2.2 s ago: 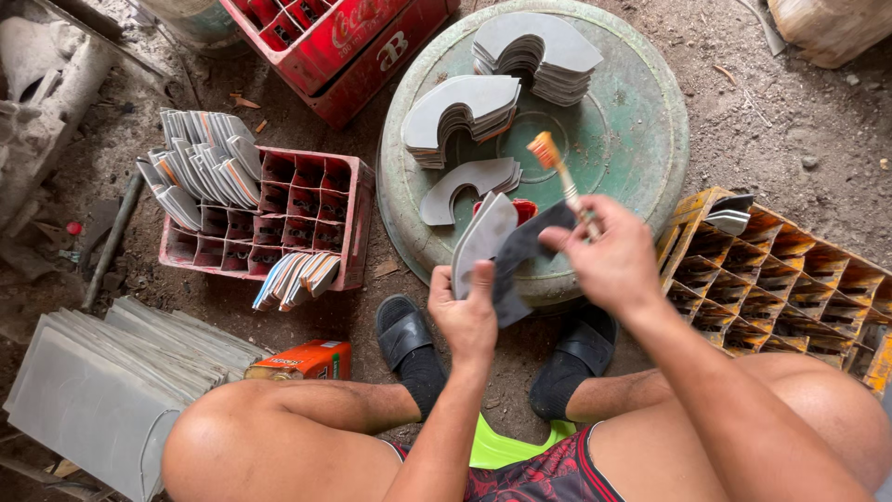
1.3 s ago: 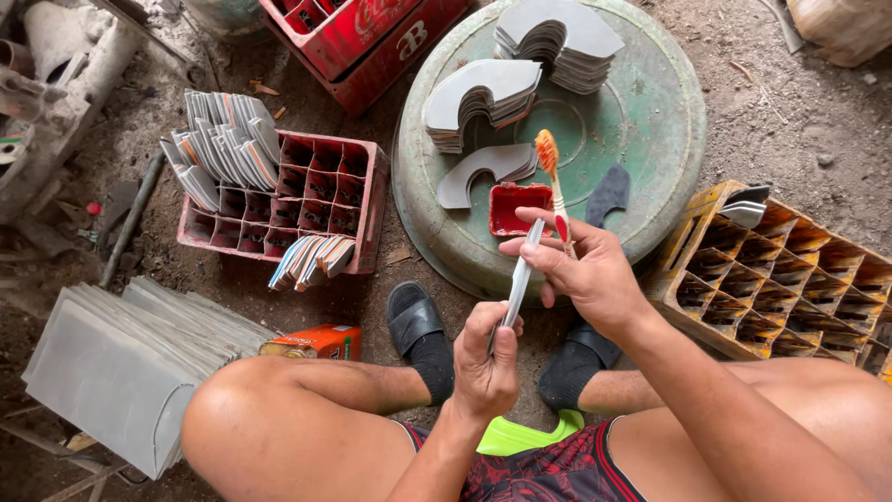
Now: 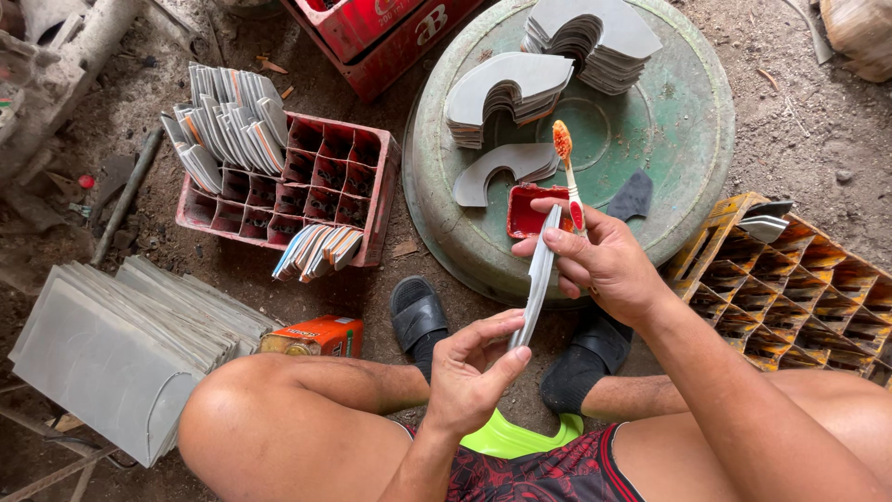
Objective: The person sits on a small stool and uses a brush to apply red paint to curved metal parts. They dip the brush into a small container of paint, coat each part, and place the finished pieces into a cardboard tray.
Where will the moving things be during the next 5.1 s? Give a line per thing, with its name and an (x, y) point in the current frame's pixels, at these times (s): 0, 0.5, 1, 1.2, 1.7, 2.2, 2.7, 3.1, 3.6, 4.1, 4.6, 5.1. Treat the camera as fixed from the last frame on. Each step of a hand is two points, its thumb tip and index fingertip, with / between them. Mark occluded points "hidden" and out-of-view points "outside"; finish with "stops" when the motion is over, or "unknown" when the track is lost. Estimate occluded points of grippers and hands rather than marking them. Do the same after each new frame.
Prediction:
glue-stained toothbrush: (571, 179) (580, 174) (570, 233) (561, 227) (551, 235) (574, 239) (557, 229) (554, 233) (541, 251) (537, 275) (551, 262) (564, 296)
bunch of light grey curved pieces: (538, 280) (491, 273) (437, 281) (442, 281) (435, 276) (448, 278) (466, 286) (469, 293) (473, 293) (472, 289) (468, 290) (457, 292)
left hand: (524, 355)/(523, 322) (487, 351)/(480, 315) (442, 331)/(434, 305) (447, 329)/(437, 303) (450, 325)/(432, 288) (443, 334)/(438, 293) (455, 358)/(452, 308) (454, 370)/(455, 316) (461, 372)/(459, 318) (460, 372)/(458, 318) (456, 377)/(452, 325) (439, 371)/(440, 324)
right hand: (556, 230)/(537, 202) (587, 215)/(580, 183) (588, 240)/(574, 229) (582, 236)/(568, 224) (576, 253)/(561, 238) (623, 263)/(595, 247) (569, 257)/(558, 231) (569, 262)/(557, 237) (563, 281)/(547, 253) (565, 302)/(549, 272) (580, 270)/(568, 244) (613, 311)/(584, 289)

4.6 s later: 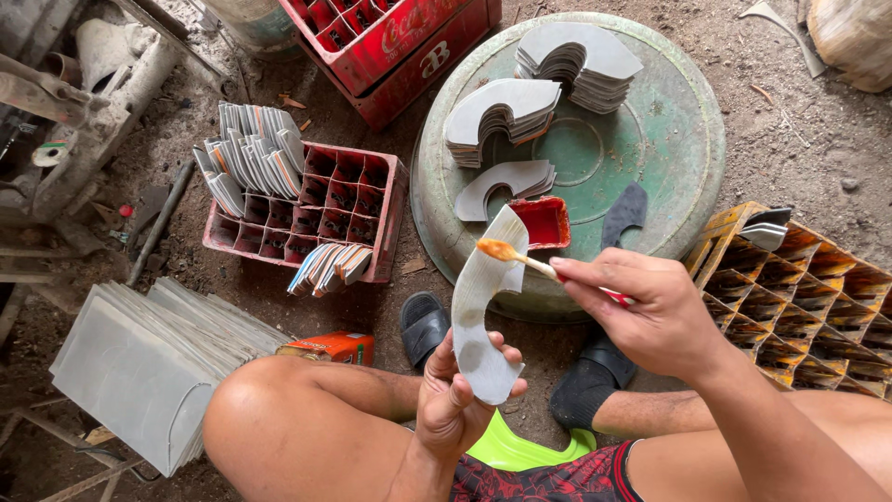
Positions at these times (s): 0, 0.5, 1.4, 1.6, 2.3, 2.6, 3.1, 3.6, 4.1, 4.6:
glue-stained toothbrush: (546, 271) (561, 304) (562, 256) (533, 291) (547, 290) (539, 297) (547, 260) (527, 288) (554, 216) (568, 255)
bunch of light grey curved pieces: (471, 300) (460, 302) (465, 298) (475, 302) (485, 305) (481, 301) (468, 296) (462, 296) (458, 305) (499, 294)
left hand: (460, 384)/(456, 334) (443, 378)/(444, 333) (448, 376)/(449, 326) (456, 371)/(458, 317) (455, 371)/(466, 314) (453, 367)/(462, 309) (451, 371)/(448, 316) (450, 377)/(444, 327) (447, 390)/(441, 336) (453, 356)/(470, 327)
right hand: (575, 278)/(562, 253) (609, 317)/(579, 296) (587, 288)/(569, 261) (567, 315)/(541, 286) (582, 315)/(559, 295) (572, 318)/(549, 293) (570, 293)/(555, 265) (561, 301)/(544, 271) (577, 252)/(568, 223) (604, 281)/(585, 256)

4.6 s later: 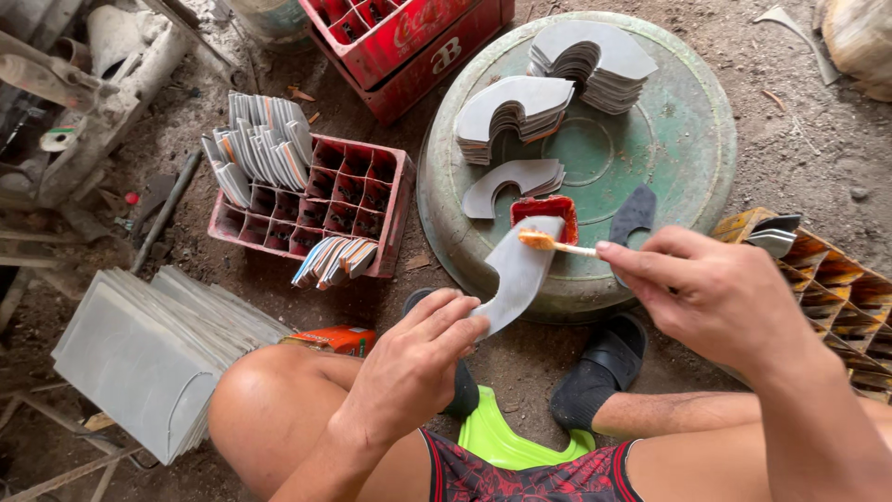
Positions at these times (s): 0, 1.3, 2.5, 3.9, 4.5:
glue-stained toothbrush: (585, 251) (545, 277) (552, 270) (560, 296) (567, 267)
bunch of light grey curved pieces: (513, 287) (512, 279) (519, 280) (507, 268) (509, 267)
left hand: (462, 347)/(483, 319) (469, 339)/(480, 291) (469, 337)/(482, 292) (468, 332)/(457, 319) (478, 335)/(467, 301)
right hand: (621, 279)/(604, 253) (579, 295)/(563, 268) (581, 295)/(565, 271) (602, 313)/(576, 288) (595, 302)/(574, 276)

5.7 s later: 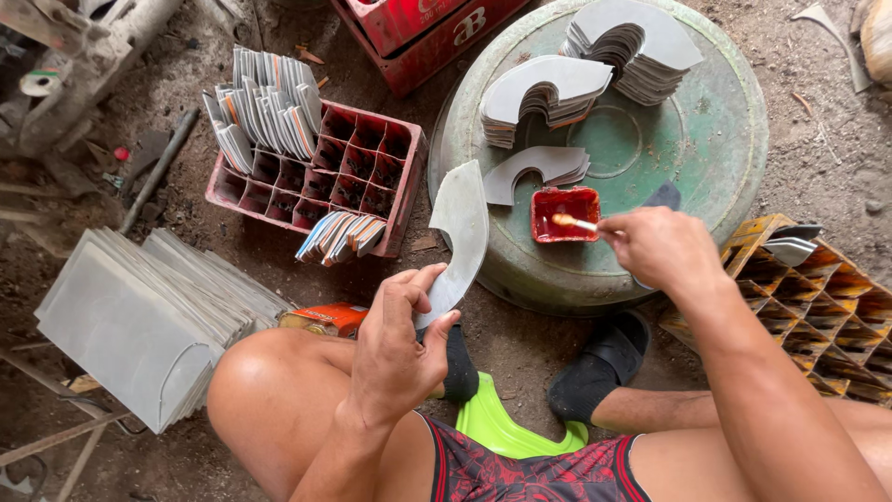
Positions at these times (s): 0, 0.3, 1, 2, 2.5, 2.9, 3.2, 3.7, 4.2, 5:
glue-stained toothbrush: (592, 227) (581, 246) (573, 272) (544, 315) (595, 251) (618, 238) (601, 249) (573, 267) (590, 354) (617, 254)
bunch of light grey curved pieces: (468, 251) (477, 253) (480, 260) (505, 258) (525, 272) (534, 280) (539, 280) (532, 278) (541, 306) (541, 270)
left hand: (451, 313)/(424, 298) (460, 315)/(434, 294) (463, 317)/(438, 296) (482, 321)/(460, 293) (485, 336)/(484, 289) (491, 343)/(491, 295) (493, 342)/(497, 298) (488, 337)/(490, 292) (487, 353)/(500, 311) (554, 354)/(532, 283)
right hand: (610, 237)/(604, 230) (595, 257)/(588, 243) (600, 274)/(590, 282) (572, 331)/(562, 308) (616, 277)/(613, 255) (638, 263)/(633, 242) (625, 276)/(620, 251) (602, 292)/(596, 268) (599, 349)/(622, 335) (550, 326)/(572, 325)

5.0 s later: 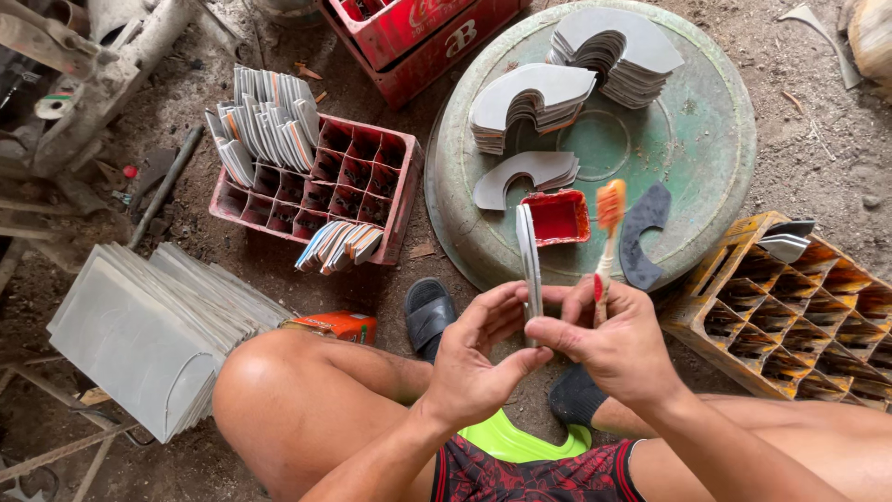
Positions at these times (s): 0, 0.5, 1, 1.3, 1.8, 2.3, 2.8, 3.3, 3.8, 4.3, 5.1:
glue-stained toothbrush: (606, 255) (572, 233) (573, 224) (571, 243) (565, 270) (546, 291) (534, 306) (546, 302) (551, 272) (533, 309) (536, 287)
bunch of light grey curved pieces: (531, 272) (463, 271) (455, 270) (457, 271) (462, 283) (491, 316) (488, 323) (484, 330) (465, 323) (469, 326) (481, 333)
left hand: (545, 355)/(523, 285) (488, 324)/(479, 276) (483, 322)/(475, 277) (482, 318)/(476, 277) (478, 316)/(482, 281) (485, 361)/(518, 314) (484, 373)/(516, 321) (485, 392)/(514, 337) (477, 384)/(496, 328) (476, 386)/(499, 331) (491, 397)/(511, 345)
right hand: (540, 327)/(563, 327) (588, 241)/(581, 231) (593, 238)/(586, 227) (588, 254)/(584, 244) (605, 273)/(583, 278) (571, 314)/(564, 291) (566, 331)/(551, 303) (569, 321)/(560, 289) (571, 304)/(566, 274) (557, 325)/(547, 301) (563, 313)/(554, 291)

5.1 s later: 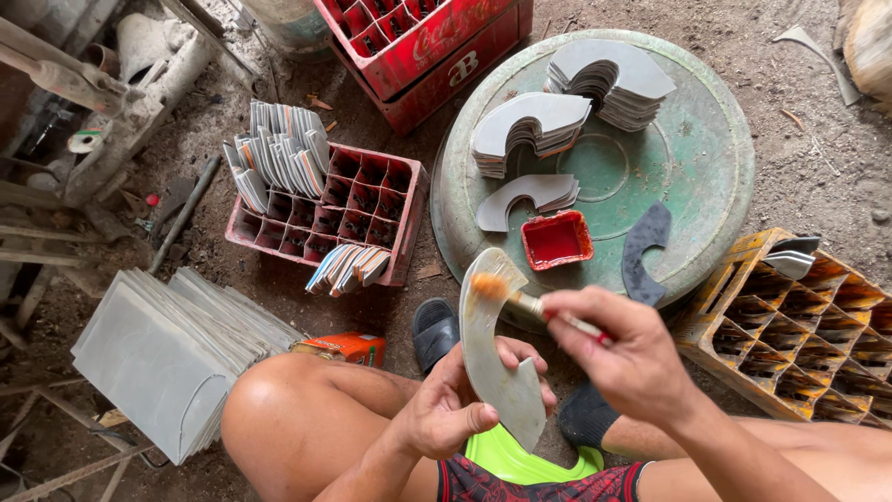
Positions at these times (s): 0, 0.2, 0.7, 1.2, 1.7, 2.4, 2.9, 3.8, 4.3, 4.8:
glue-stained toothbrush: (535, 307) (579, 250) (594, 287) (600, 297) (606, 253) (592, 293) (592, 302) (623, 231) (592, 292) (583, 278)
bunch of light grey curved pieces: (481, 353) (495, 348) (513, 302) (520, 313) (526, 312) (517, 312) (515, 304) (512, 302) stops
left hand: (492, 417)/(511, 365) (501, 418)/(522, 366) (444, 333)/(477, 287) (457, 333)/(488, 294) (462, 335)/(488, 298) (455, 336)/(484, 298) (445, 334)/(479, 293) stops
right hand: (562, 332)/(553, 310) (599, 286)/(592, 259) (622, 320)/(609, 295) (636, 318)/(614, 289) (636, 286)/(625, 259) (621, 317)/(605, 290) (628, 319)/(610, 288) (642, 271)/(633, 242) (626, 304)/(614, 279) (614, 295)/(601, 271)

